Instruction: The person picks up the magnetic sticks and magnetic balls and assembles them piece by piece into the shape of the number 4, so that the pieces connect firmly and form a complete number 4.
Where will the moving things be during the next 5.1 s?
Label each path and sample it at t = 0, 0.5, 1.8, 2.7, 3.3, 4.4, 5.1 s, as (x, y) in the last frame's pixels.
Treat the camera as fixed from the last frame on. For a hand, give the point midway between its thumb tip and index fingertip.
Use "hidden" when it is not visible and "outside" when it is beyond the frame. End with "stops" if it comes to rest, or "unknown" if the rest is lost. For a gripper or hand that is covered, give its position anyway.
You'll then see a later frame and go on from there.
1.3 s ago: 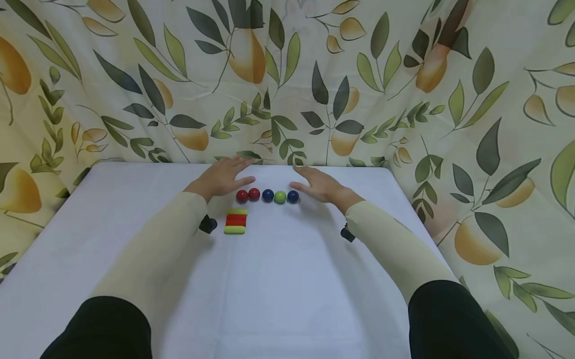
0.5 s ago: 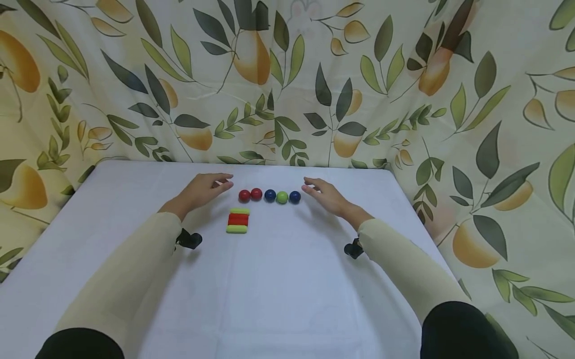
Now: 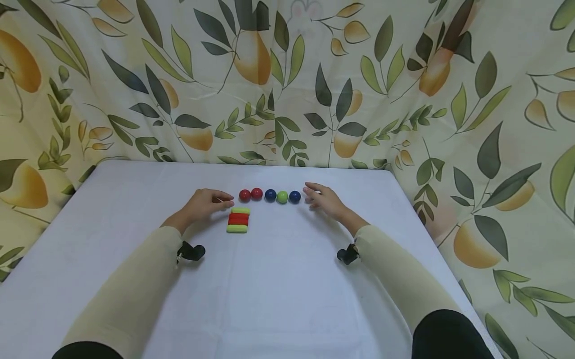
blue magnetic ball: (295, 197) (295, 197) (297, 199) (302, 213) (303, 221) (296, 226) (293, 226)
lime green magnetic stick: (240, 210) (240, 210) (239, 208) (239, 208) (247, 216) (268, 225) (277, 225)
left hand: (244, 201) (247, 208) (245, 207) (244, 207) (252, 215) (273, 224) (282, 223)
right hand: (315, 186) (312, 191) (307, 197) (313, 211) (314, 220) (307, 226) (304, 225)

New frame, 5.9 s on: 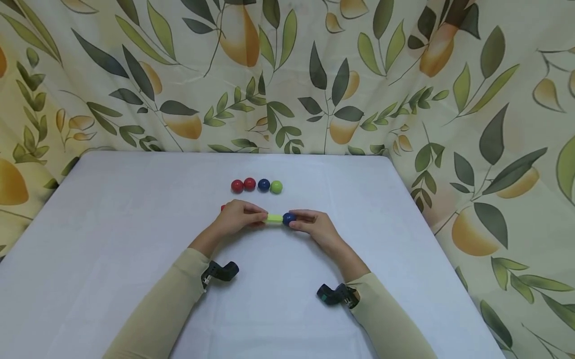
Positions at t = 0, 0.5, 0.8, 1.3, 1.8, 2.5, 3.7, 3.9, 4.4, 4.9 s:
blue magnetic ball: (263, 185) (263, 185) (263, 185) (264, 185) (264, 184) (264, 178) (252, 196) (251, 200) (251, 209) (256, 215)
left hand: (277, 216) (271, 189) (273, 177) (277, 183) (275, 184) (276, 177) (261, 193) (259, 197) (260, 208) (264, 212)

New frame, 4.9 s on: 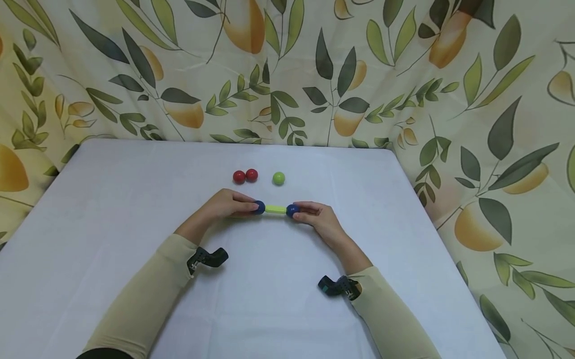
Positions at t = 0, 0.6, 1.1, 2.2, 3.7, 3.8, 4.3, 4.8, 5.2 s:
left hand: (267, 205) (268, 210) (269, 212) (246, 194) (243, 196) (243, 196) (244, 196) (244, 197) (243, 193)

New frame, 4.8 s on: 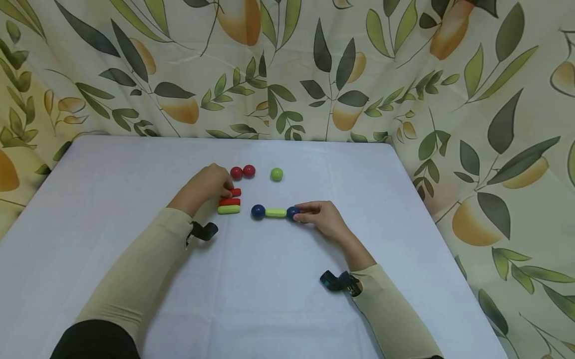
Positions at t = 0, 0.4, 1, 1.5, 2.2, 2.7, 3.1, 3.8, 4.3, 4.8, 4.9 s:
red magnetic stick: (232, 192) (230, 189) (229, 185) (241, 182) (255, 190) (258, 196) stops
left hand: (242, 194) (241, 190) (240, 184) (251, 182) (265, 189) (267, 194) stops

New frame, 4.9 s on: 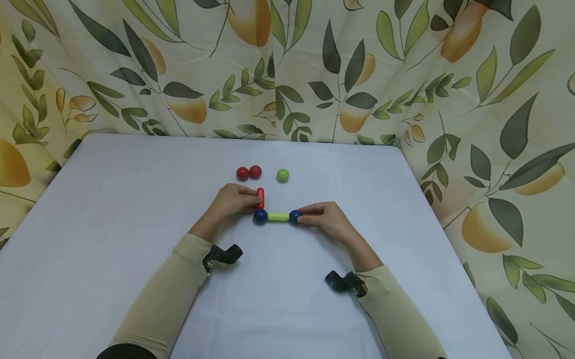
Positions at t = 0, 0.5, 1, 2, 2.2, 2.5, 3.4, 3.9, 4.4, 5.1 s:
red magnetic stick: hidden hidden hidden hidden hidden hidden (234, 202) (234, 200) (235, 198) (241, 190)
left hand: (270, 198) (269, 197) (269, 197) (268, 197) (268, 198) (266, 196) (246, 193) (245, 195) (247, 196) (251, 185)

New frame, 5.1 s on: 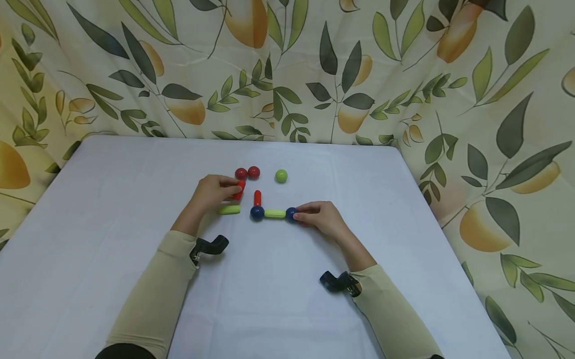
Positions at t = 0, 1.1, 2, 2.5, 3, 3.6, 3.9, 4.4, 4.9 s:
red magnetic stick: (240, 190) (266, 189) (283, 194) (287, 195) (291, 197) stops
left hand: (250, 186) (274, 185) (291, 191) (296, 191) (300, 193) (299, 196) (300, 197) (288, 181) (243, 183)

